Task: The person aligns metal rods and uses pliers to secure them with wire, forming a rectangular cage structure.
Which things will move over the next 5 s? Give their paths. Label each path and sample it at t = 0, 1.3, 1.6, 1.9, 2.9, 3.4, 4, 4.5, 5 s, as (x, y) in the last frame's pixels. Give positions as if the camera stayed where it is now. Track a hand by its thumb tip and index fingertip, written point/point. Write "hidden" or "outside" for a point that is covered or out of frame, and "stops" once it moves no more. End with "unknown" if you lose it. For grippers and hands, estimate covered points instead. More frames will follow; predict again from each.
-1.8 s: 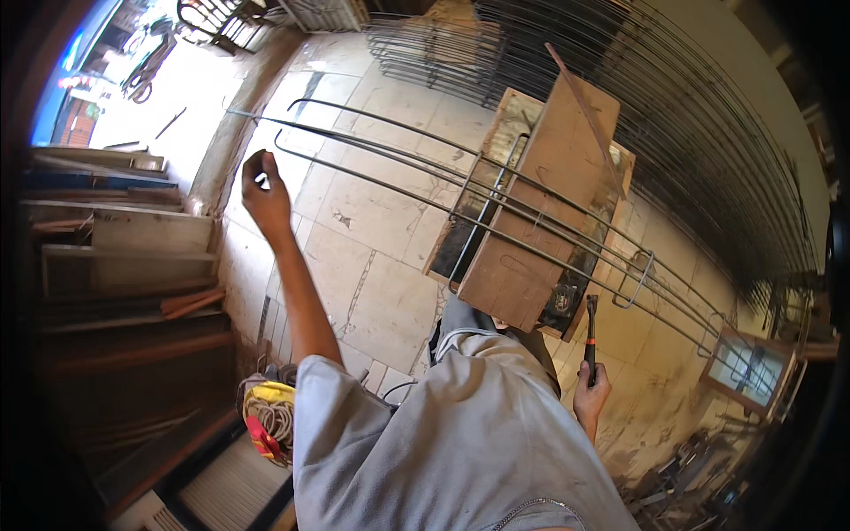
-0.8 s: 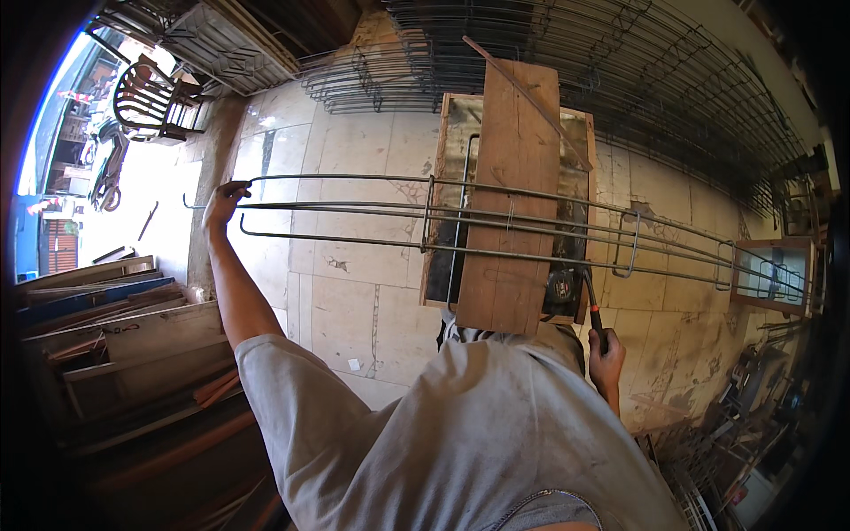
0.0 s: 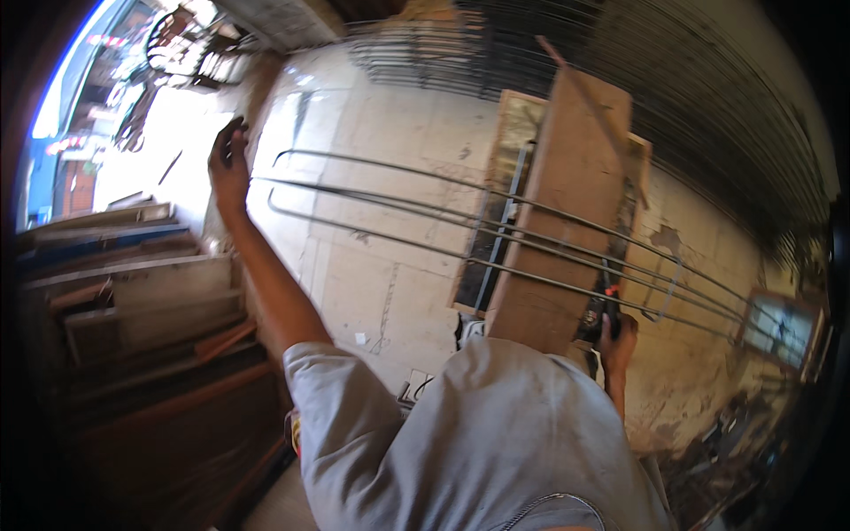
pliers with black and orange handles: (612, 292) (611, 291) (611, 291) (610, 291) (610, 292) (619, 310) (699, 361) (697, 344) (696, 345)
long steel rebar cage: (551, 244) (562, 234) (565, 235) (566, 234) (564, 236) (531, 230) (525, 234) stops
left hand: (237, 134)/(238, 124) (263, 199)/(271, 182) (263, 195)/(274, 181) (262, 190)/(271, 184) (248, 204)/(273, 186) (250, 195)/(258, 186) (247, 194)/(248, 187) stops
right hand: (607, 319)/(617, 316) (609, 315)/(618, 311) (608, 315)/(618, 310) (608, 314)/(618, 310) (608, 314)/(617, 309) (617, 336)/(625, 335) (693, 404)/(704, 396) (705, 383)/(714, 373) (705, 381)/(718, 372)

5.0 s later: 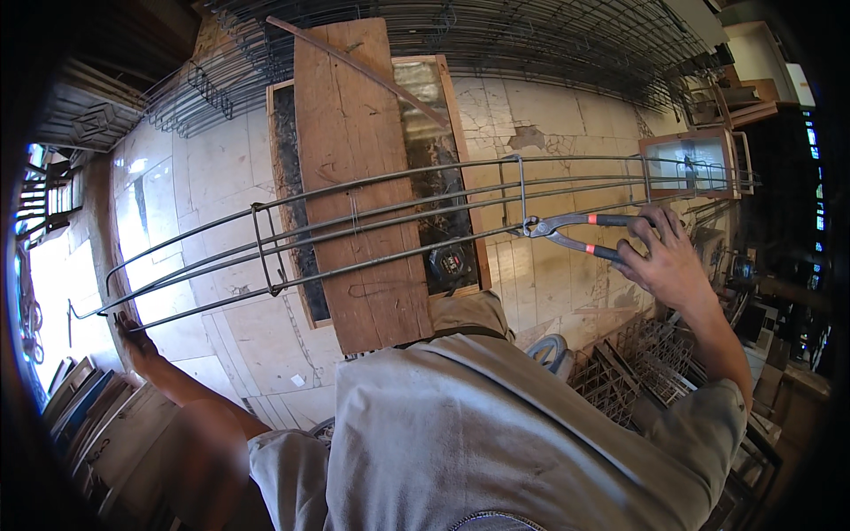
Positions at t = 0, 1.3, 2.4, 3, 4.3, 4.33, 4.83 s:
pliers with black and orange handles: (590, 234) (588, 261) (588, 252) (586, 256) (586, 261) (587, 263) (587, 254)
left hand: (117, 324)/(115, 316) (118, 331)/(119, 327) (518, 238)/(507, 230) (517, 240)/(502, 229) stops
right hand: (623, 266)/(633, 249) (620, 253)/(619, 293) (617, 272)/(616, 272) (618, 280)/(619, 279) (618, 311)/(624, 256) (619, 311)/(625, 257) (617, 298)/(627, 241)

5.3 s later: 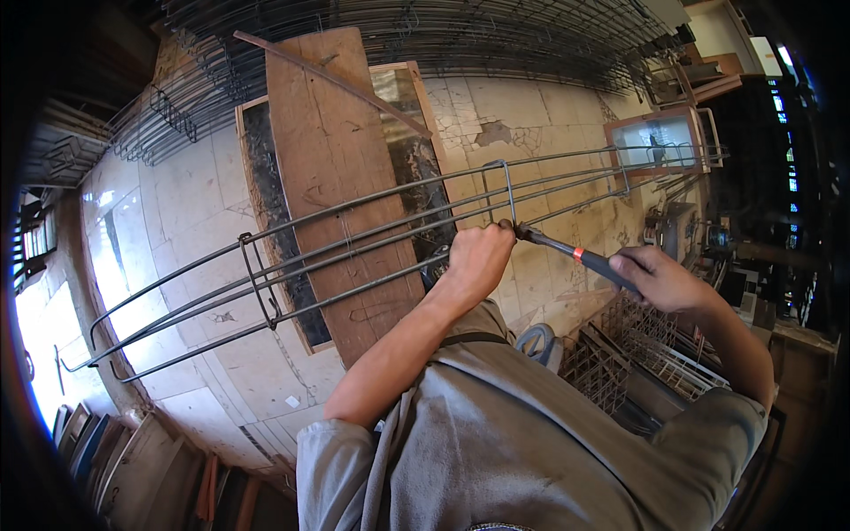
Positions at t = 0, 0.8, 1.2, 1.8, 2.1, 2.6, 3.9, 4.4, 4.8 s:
pliers with black and orange handles: (578, 254) (579, 249) (575, 264) (583, 284) (597, 214) (570, 245) (564, 247) (565, 245) (615, 198)
right hand: (614, 263)/(614, 280) (627, 279)/(616, 238) (614, 270)/(599, 283) (602, 314)/(597, 305) (618, 259)/(618, 261) (602, 272)/(605, 264) (595, 275)/(596, 263) (600, 267)/(603, 262) (645, 230)/(637, 229)

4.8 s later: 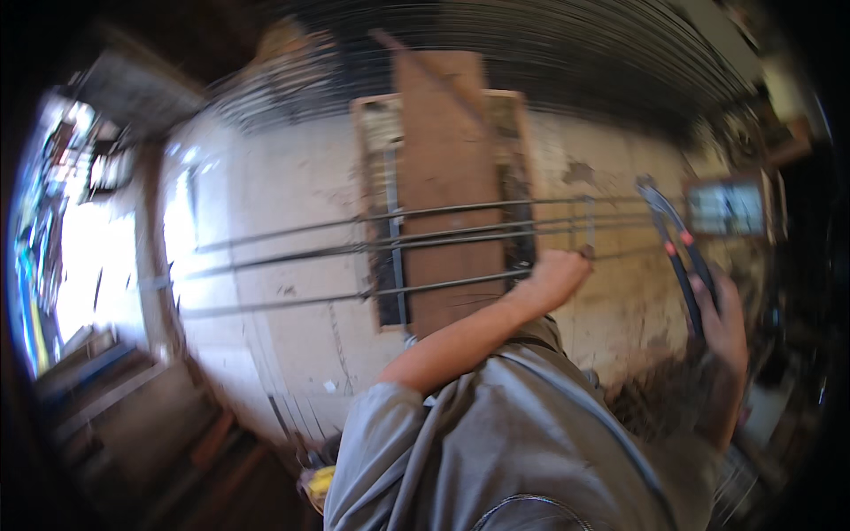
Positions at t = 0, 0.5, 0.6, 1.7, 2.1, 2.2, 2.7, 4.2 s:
pliers with black and orange handles: (677, 244) (643, 300) (633, 315) (472, 405) (412, 391) (400, 386) (379, 380) (373, 370)
long steel rebar cage: (452, 239) (467, 227) (462, 240) (471, 229) (442, 237) (442, 243) (413, 246) (457, 234)
left hand: (577, 275)/(572, 275) (572, 275)/(565, 252) (552, 290)/(541, 260) (186, 280)/(199, 278) (177, 283)/(196, 281) (177, 277)/(201, 279) (188, 289)/(194, 277) (187, 257)/(188, 251)
right hand: (698, 276)/(692, 275) (663, 328)/(651, 313) (656, 340)/(644, 325) (484, 416)/(481, 415) (420, 419)/(417, 407) (407, 414)/(405, 401) (389, 407)/(388, 396) (382, 401)/(383, 389)

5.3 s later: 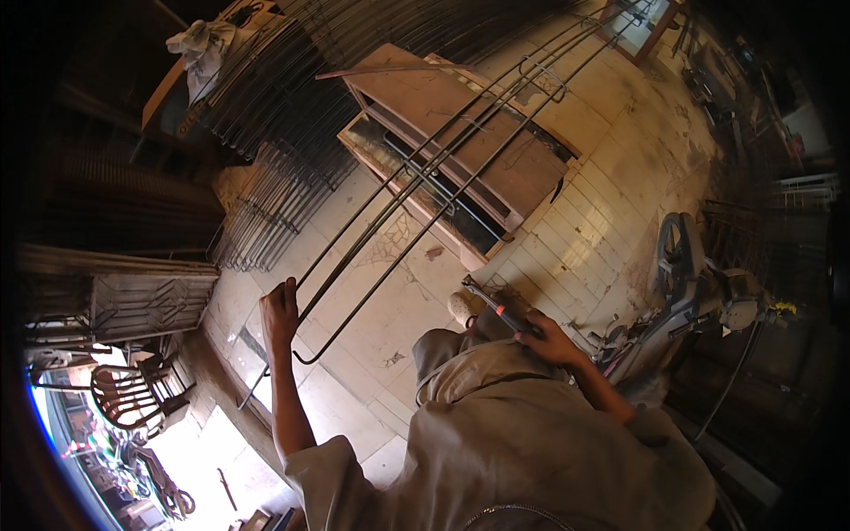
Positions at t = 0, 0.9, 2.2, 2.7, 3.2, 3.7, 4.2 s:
pliers with black and orange handles: (501, 309) (474, 255) (460, 228) stops
right hand: (518, 336)/(518, 326) (489, 284)/(491, 271) (478, 258)/(476, 238) (454, 220)/(462, 201) (455, 214)/(456, 211) (535, 197)/(537, 198) (563, 90)/(557, 98)

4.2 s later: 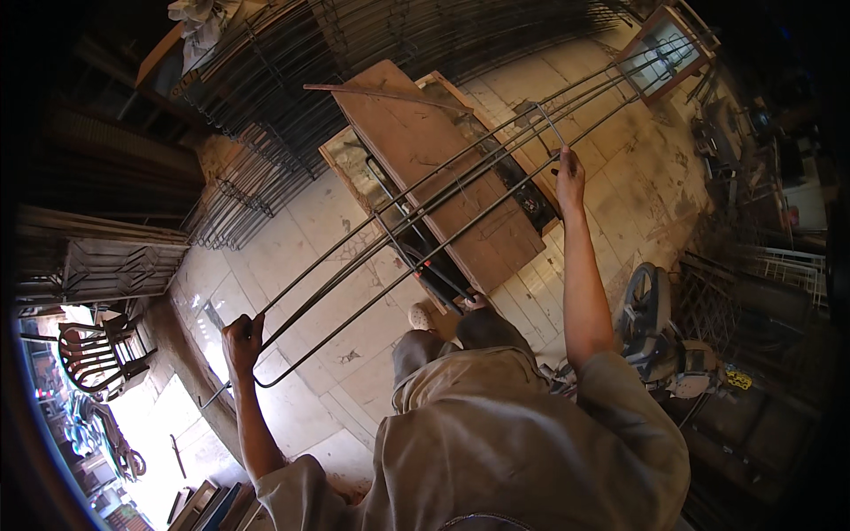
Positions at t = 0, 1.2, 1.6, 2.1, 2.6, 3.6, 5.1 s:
long steel rebar cage: (458, 183) (452, 188) (454, 184) (454, 188) (450, 189) (462, 177) (398, 243)
left hand: (260, 315)/(248, 334) (259, 313)/(248, 332) (260, 314)/(248, 333) (259, 314)/(247, 332) (237, 310)/(243, 343) (247, 312)/(251, 333) (268, 385)/(276, 367)
right hand: (565, 147)/(557, 150) (546, 101)/(541, 99) (548, 101)/(535, 100) (547, 105)/(536, 105) (546, 94)/(540, 83) (563, 300)/(567, 289) (517, 357)/(517, 350)

